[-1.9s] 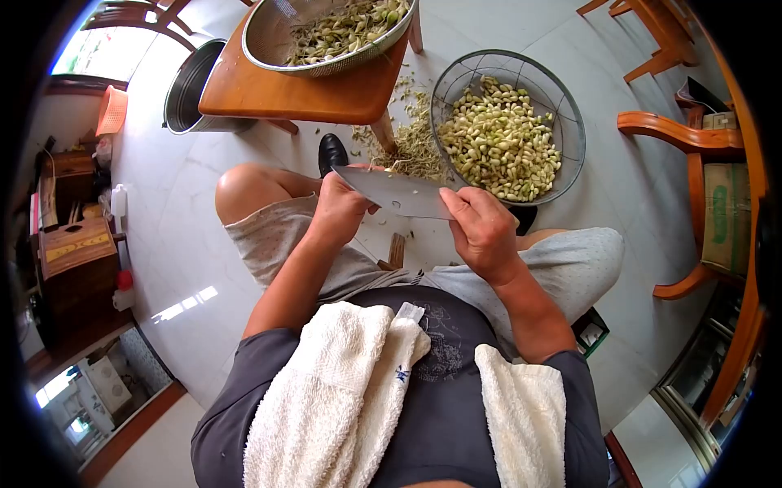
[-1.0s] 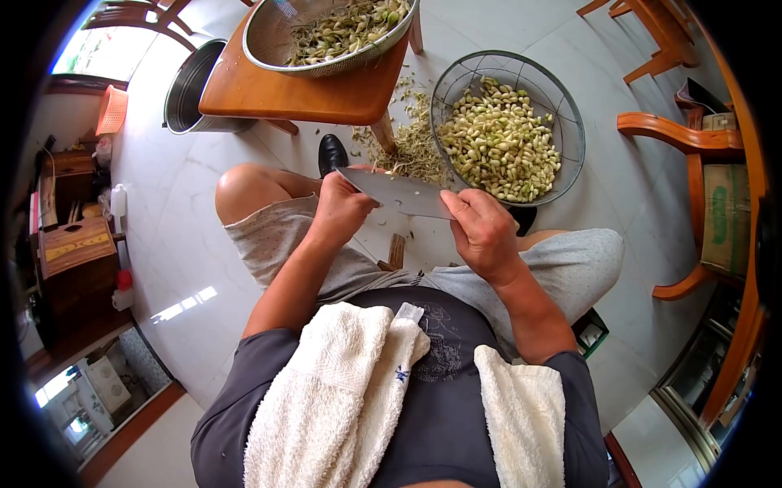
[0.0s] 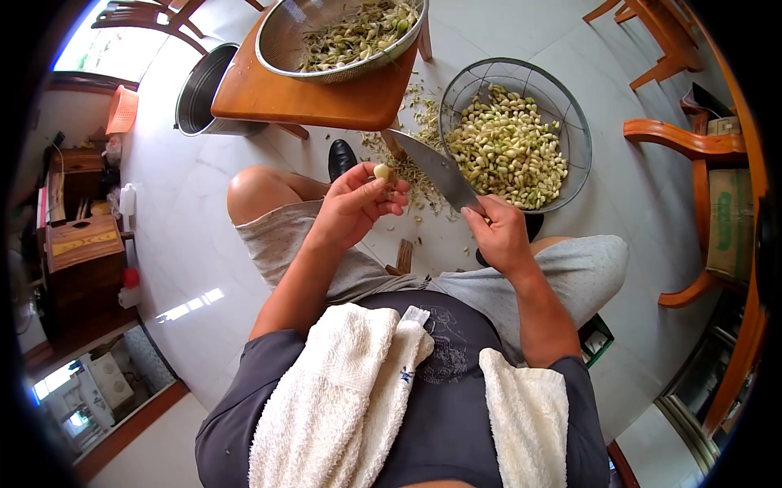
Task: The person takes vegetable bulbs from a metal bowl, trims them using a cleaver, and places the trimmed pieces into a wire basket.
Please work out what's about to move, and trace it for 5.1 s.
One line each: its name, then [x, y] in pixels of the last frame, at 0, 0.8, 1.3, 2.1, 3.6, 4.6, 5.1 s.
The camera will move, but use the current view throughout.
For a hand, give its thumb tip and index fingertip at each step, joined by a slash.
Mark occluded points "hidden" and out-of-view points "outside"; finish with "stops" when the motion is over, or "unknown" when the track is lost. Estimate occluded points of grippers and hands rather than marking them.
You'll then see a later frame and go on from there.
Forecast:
steel cleaver: [442, 173] [456, 167] [427, 192] [444, 208] [468, 162] [427, 187] [427, 188]
pale green vegetable bulb: [382, 172] [415, 184] [401, 187] [432, 157] hidden hidden hidden
left hand: [379, 179]/[391, 169] [415, 192]/[416, 178] [407, 191]/[399, 183] [434, 160]/[433, 154] [341, 72]/[343, 67] [414, 179]/[412, 162] [415, 182]/[414, 165]
right hand: [469, 212]/[468, 204] [469, 210]/[466, 203] [464, 218]/[458, 202] [473, 231]/[473, 232] [489, 204]/[486, 194] [475, 214]/[471, 193] [472, 214]/[470, 194]

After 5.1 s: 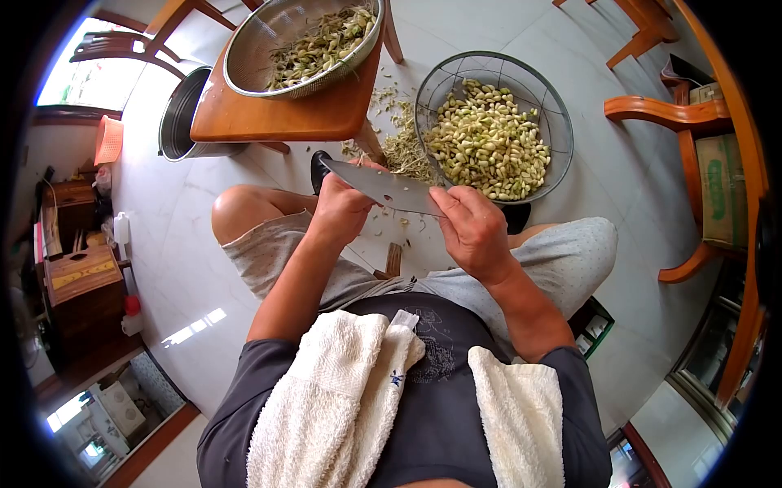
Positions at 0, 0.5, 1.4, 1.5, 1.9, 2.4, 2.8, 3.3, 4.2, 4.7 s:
steel cleaver: [395, 190] [395, 192] [429, 169] [428, 166] [434, 163] [424, 169] [405, 181] [420, 181] [477, 148] [499, 135]
pale green vegetable bulb: hidden hidden [369, 176] [369, 172] [374, 161] [377, 165] [376, 174] [373, 166] [418, 145] hidden
left hand: [383, 186]/[381, 170] [380, 190]/[377, 171] [356, 176]/[371, 161] [357, 172]/[371, 160] [359, 162]/[362, 154] [368, 166]/[375, 155] [373, 170]/[375, 165] [367, 170]/[369, 160] [405, 144]/[412, 144] [321, 22]/[320, 24]
right hand: [443, 211]/[437, 191] [443, 214]/[436, 192] [453, 205]/[452, 197] [452, 204]/[453, 197] [456, 204]/[455, 200] [453, 205]/[449, 194] [449, 212]/[443, 194] [452, 211]/[451, 202] [477, 190]/[476, 188] [493, 180]/[488, 183]

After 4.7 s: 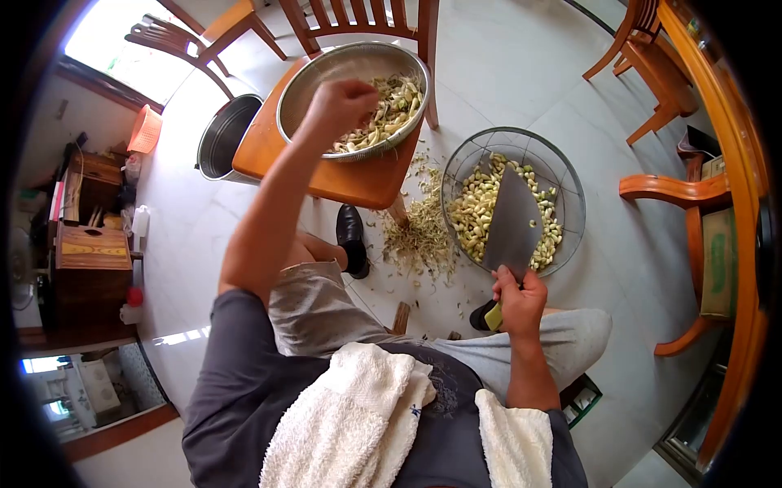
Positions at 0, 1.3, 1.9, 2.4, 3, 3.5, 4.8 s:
steel cleaver: [514, 228] [484, 235] [475, 237] [438, 263] [427, 272] [448, 260] [444, 273]
pale green vegetable bulb: hidden [340, 113] [374, 157] hidden hidden [405, 259] [402, 246]
left hand: [377, 98]/[375, 99] [335, 118]/[335, 114] [373, 169]/[380, 158] [428, 252]/[439, 248] [419, 266]/[421, 272] [407, 264]/[419, 255] [404, 246]/[404, 244]
right hand: [503, 268]/[499, 269] [483, 275]/[480, 273] [479, 277]/[479, 271] [476, 294]/[474, 273] [465, 297]/[462, 279] [469, 292]/[470, 288] [467, 301]/[468, 302]

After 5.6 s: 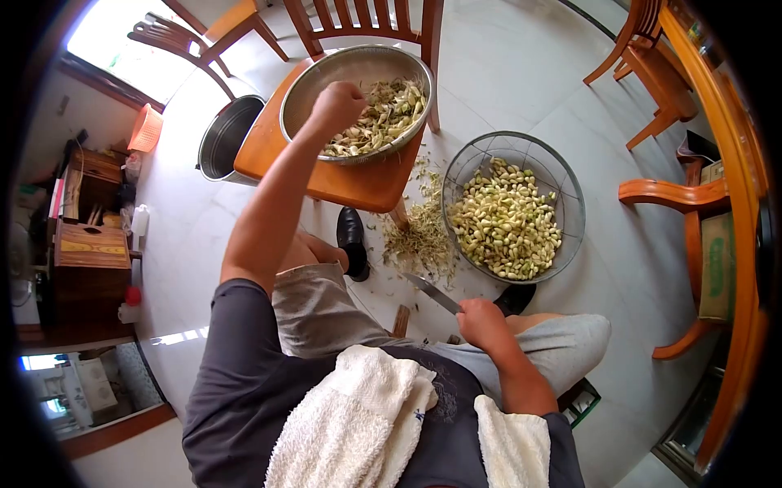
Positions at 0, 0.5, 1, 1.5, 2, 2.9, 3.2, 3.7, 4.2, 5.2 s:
steel cleaver: [437, 295] [432, 294] [444, 280] [462, 264] [428, 272] [449, 259] [453, 252] [448, 257] [440, 279] [428, 298]
pale green vegetable bulb: hidden hidden [320, 85] [414, 226] [411, 239] [405, 259] [402, 243] [416, 243] [406, 242] hidden
left hand: [363, 103]/[361, 104] [346, 107]/[337, 103] [320, 89]/[320, 85] [410, 229]/[410, 223] [422, 271]/[421, 266] [405, 260]/[408, 250] [396, 245]/[396, 235] [413, 248]/[408, 240] [405, 244]/[399, 238] [333, 106]/[324, 110]
right hand: [460, 316]/[464, 316] [454, 315]/[458, 313] [464, 303]/[469, 302] [479, 289]/[479, 273] [467, 298]/[464, 280] [467, 291]/[469, 286] [467, 289]/[467, 283] [464, 292]/[464, 283] [462, 304]/[461, 302] [451, 317]/[455, 317]

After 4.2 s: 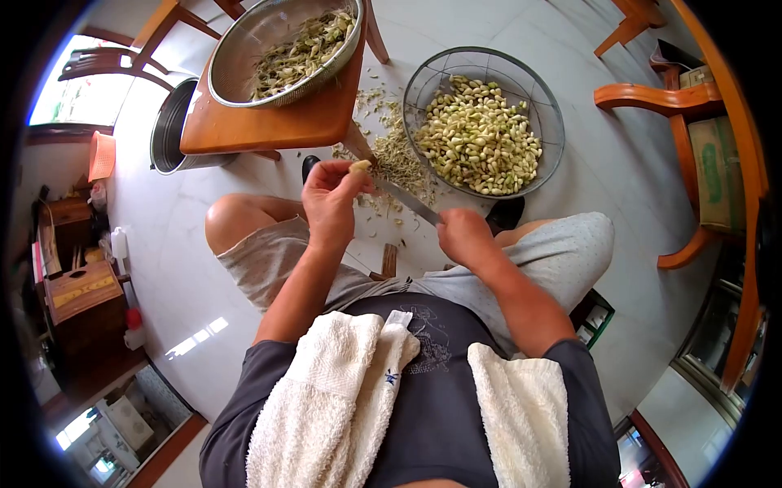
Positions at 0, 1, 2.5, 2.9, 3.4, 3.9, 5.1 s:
steel cleaver: [413, 203] [405, 226] [394, 173] [423, 172] [419, 162] [412, 168] [418, 191]
pale green vegetable bulb: hidden hidden hidden [363, 159] [359, 157] [376, 159] [382, 150]
left hand: [359, 168]/[353, 164] [260, 56]/[252, 63] [379, 170]/[372, 168] [365, 158]/[364, 151] [354, 157]/[357, 152] [365, 160]/[369, 157] [376, 151]/[381, 149]
right hand: [444, 225]/[442, 224] [435, 242]/[440, 241] [442, 206]/[436, 189] [453, 203]/[455, 199] [446, 200]/[446, 195] [441, 205]/[437, 193] [445, 217]/[449, 217]

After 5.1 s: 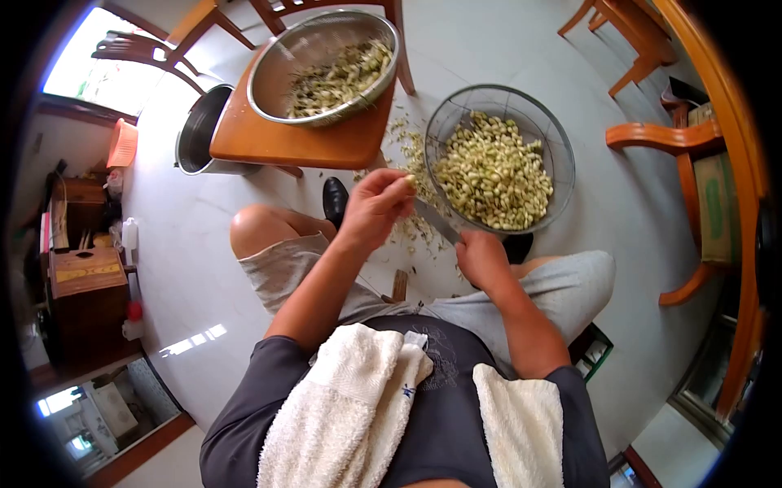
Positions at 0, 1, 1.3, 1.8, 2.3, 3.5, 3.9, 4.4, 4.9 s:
steel cleaver: [436, 221] [422, 243] [421, 245] [444, 203] [413, 212] [435, 201] [434, 200] [448, 190] [524, 162]
left hand: [404, 180]/[408, 178] [313, 68]/[311, 65] [315, 74]/[304, 68] [320, 99]/[319, 96] [398, 205]/[397, 199] [382, 193]/[385, 188] [389, 192]/[386, 191] [387, 193]/[393, 190] [480, 153]/[479, 153]
right hand: [460, 246]/[463, 247] [452, 262]/[449, 262] [447, 264]/[451, 264] [468, 235]/[473, 237] [456, 240]/[450, 223] [456, 234]/[456, 229] [456, 237]/[455, 228] [462, 229]/[462, 223] [511, 205]/[506, 212]

